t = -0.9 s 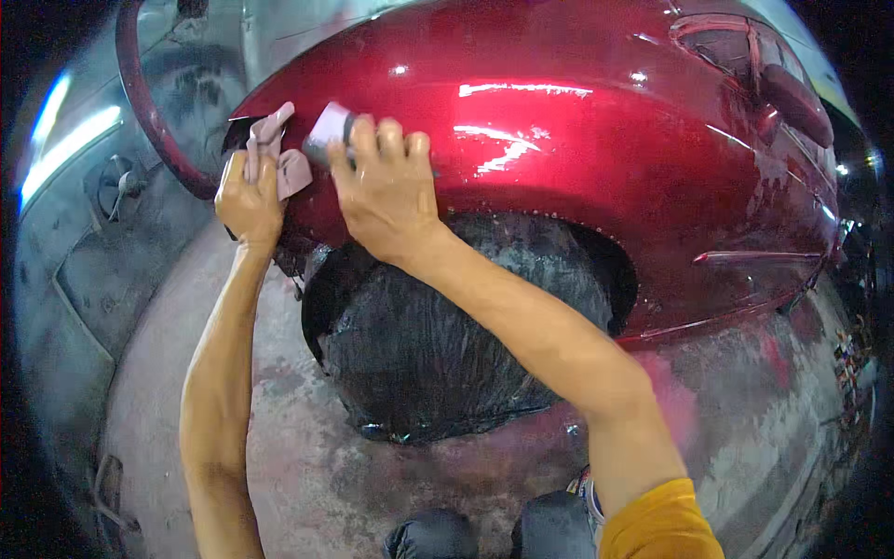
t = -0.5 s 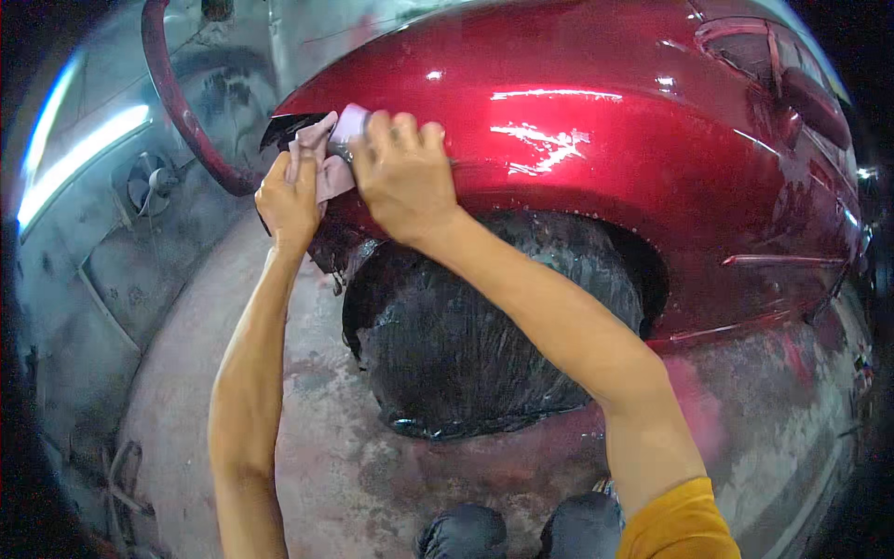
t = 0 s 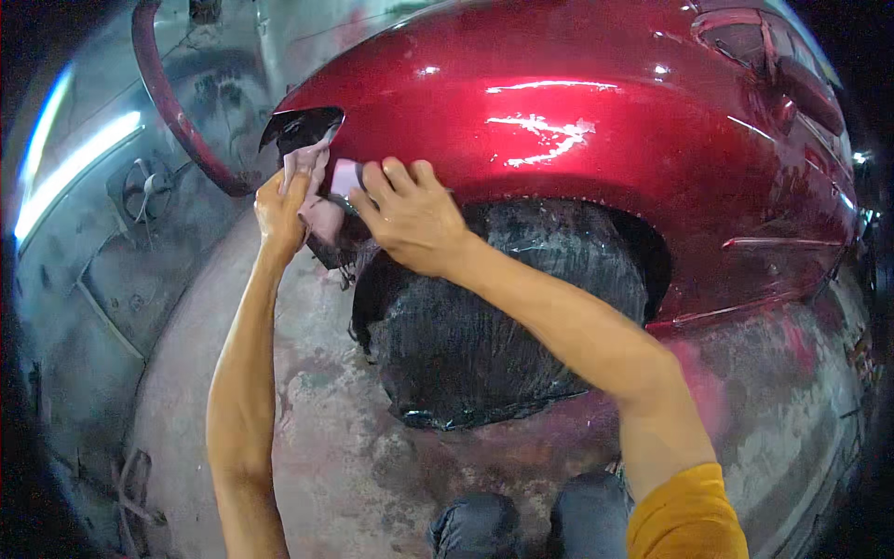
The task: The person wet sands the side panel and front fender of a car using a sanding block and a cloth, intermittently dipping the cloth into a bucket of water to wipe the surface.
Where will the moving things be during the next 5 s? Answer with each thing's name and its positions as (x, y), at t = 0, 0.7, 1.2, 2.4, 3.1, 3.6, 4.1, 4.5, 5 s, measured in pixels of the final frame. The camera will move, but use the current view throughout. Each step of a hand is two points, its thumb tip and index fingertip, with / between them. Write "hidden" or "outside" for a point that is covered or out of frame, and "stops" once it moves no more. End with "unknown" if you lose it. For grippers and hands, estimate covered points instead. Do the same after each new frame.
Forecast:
pale pink cloth: (313, 184) (341, 166) (337, 177) (608, 119) (739, 136) (750, 131) (723, 127) (704, 162) (699, 175)
dark sanding block with lilac sandpaper: (349, 182) (515, 124) (438, 120) (739, 131) (683, 194) (702, 194) (693, 213) (683, 260) (672, 276)
left hand: (311, 164)/(308, 173) (347, 164)/(326, 166) (338, 175)/(321, 181) (603, 121)/(628, 94) (742, 140)/(744, 123) (743, 131)/(733, 120) (734, 128)/(724, 113) (705, 158)/(707, 144) (688, 180)/(708, 165)
right hand: (386, 206)/(375, 179) (509, 166)/(506, 132) (441, 162)/(429, 127) (703, 140)/(728, 125) (666, 224)/(691, 209) (680, 212)/(704, 203) (687, 215)/(710, 204) (664, 251)/(680, 251) (664, 264)/(678, 268)

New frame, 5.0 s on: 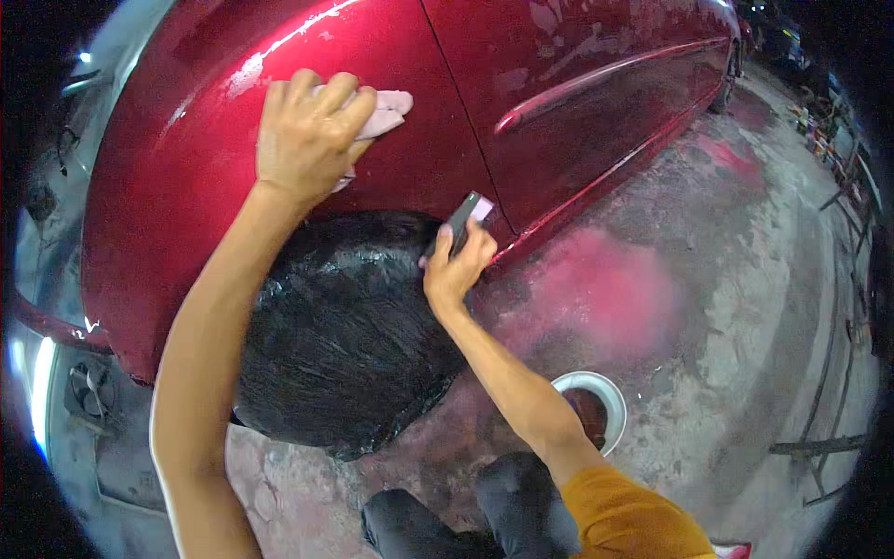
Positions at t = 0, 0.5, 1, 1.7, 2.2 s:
pale pink cloth: (372, 117) (446, 125) (481, 188) (438, 131) (324, 98)
dark sanding block with lilac sandpaper: (462, 224) (490, 247) (465, 233) (469, 202) (393, 132)
left hand: (365, 135)/(370, 98) (448, 133)/(434, 120) (479, 199)/(477, 178) (429, 138)/(433, 119) (328, 100)/(306, 92)
right hand: (441, 220)/(468, 208) (477, 235)/(499, 233) (457, 237)/(479, 225) (453, 196)/(478, 193) (363, 173)/(391, 141)

